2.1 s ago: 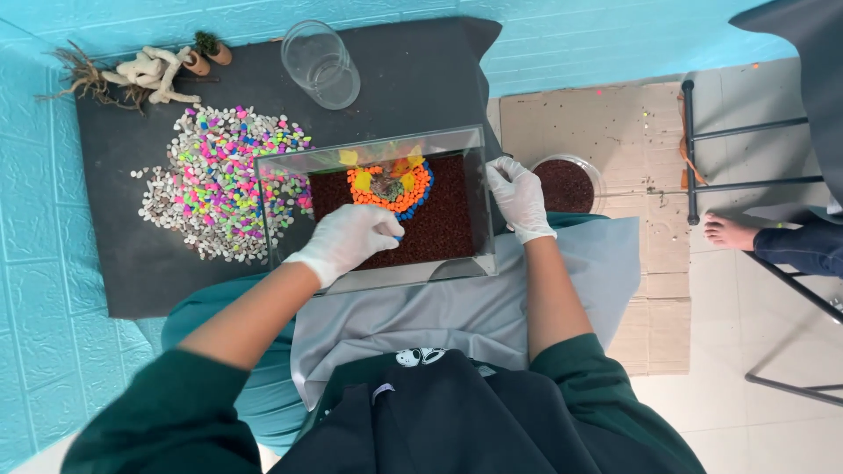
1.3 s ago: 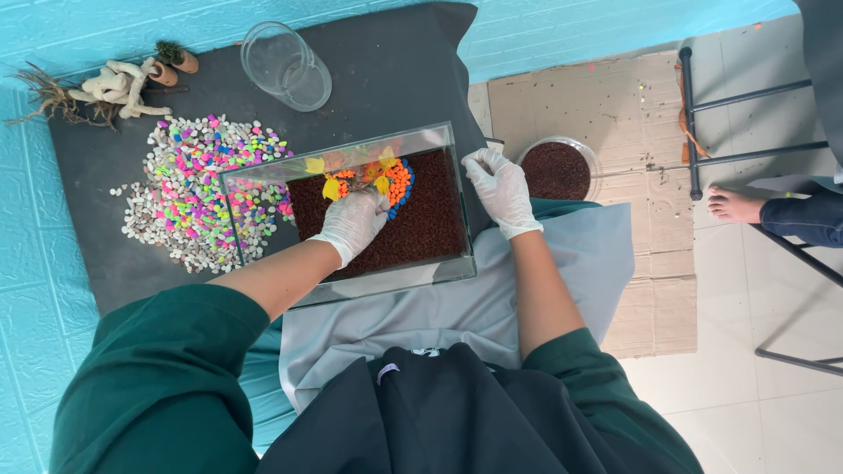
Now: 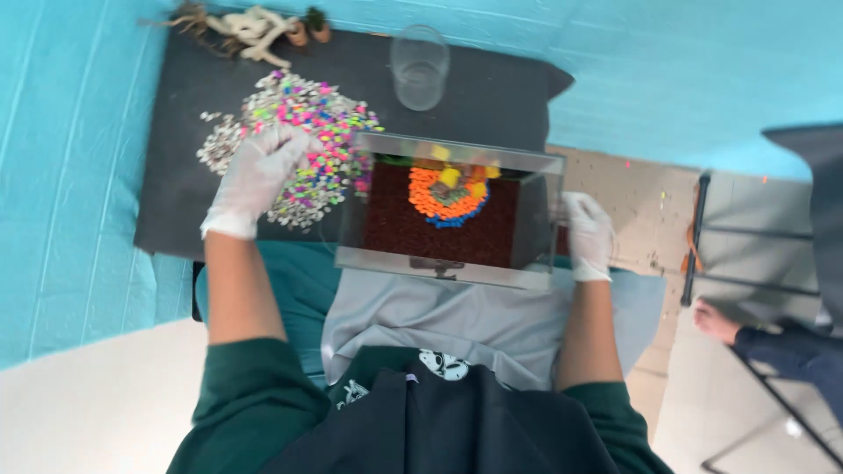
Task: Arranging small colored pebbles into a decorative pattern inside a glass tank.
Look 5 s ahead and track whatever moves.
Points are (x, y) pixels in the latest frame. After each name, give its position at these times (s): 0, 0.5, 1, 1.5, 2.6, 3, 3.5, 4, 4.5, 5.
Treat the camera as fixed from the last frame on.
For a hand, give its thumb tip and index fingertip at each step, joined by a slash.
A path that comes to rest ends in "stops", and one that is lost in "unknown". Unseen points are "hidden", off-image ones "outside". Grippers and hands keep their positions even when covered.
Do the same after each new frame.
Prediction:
left hand: (305, 152)/(316, 151) (347, 160)/(350, 158) (351, 146)/(353, 150) (344, 139)/(338, 131) (367, 166)/(382, 156) (343, 137)/(351, 129) (347, 126)/(345, 121) (346, 123)/(340, 125) (349, 124)/(341, 125) (304, 117)/(308, 108)
right hand: (568, 199)/(561, 198) (533, 165)/(516, 160) (510, 204)/(499, 198) (510, 225)/(497, 219) (361, 168)/(350, 156) (383, 196)/(376, 191) (454, 226)/(466, 223) (453, 222)/(464, 223) (453, 222)/(464, 221) (462, 239)/(463, 231)

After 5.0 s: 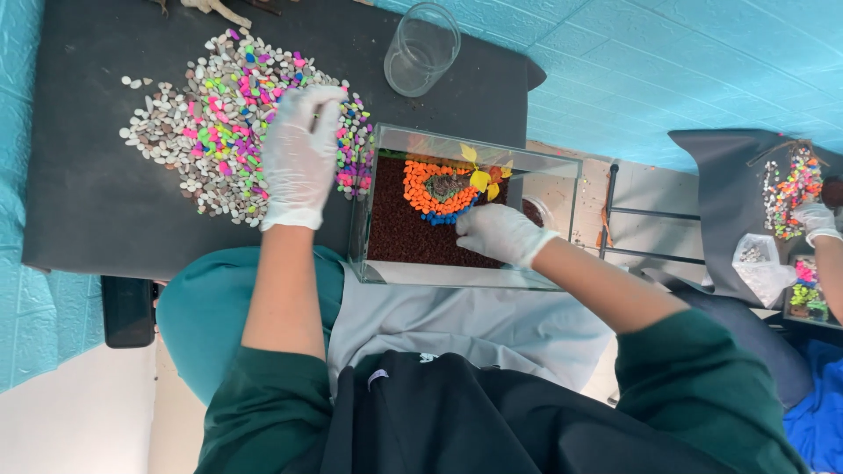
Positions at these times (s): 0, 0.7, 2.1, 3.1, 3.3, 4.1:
left hand: (333, 107)/(342, 98) (307, 168)/(306, 168) (292, 186)/(291, 184) (310, 158)/(306, 158) (349, 158)/(352, 147) (389, 173)/(379, 159)
right hand: (461, 241)/(458, 234) (481, 235)/(488, 225) (485, 242)/(488, 231) (489, 241)/(489, 232) (470, 222)/(463, 215) (400, 186)/(400, 181)

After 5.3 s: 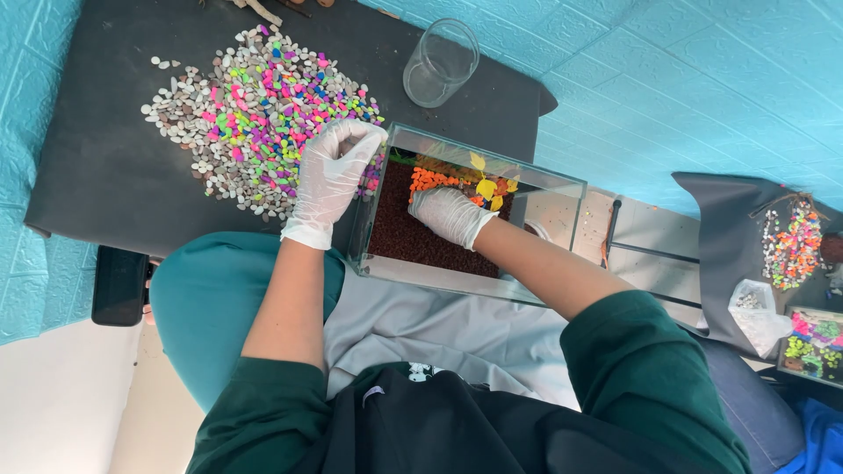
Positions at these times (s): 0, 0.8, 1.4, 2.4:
left hand: (380, 140)/(375, 134) (296, 155)/(307, 151) (301, 155)/(303, 155) (392, 150)/(389, 148)
right hand: (430, 209)/(427, 211) (412, 233)/(417, 228) (433, 227)/(430, 222) (420, 209)/(415, 202)

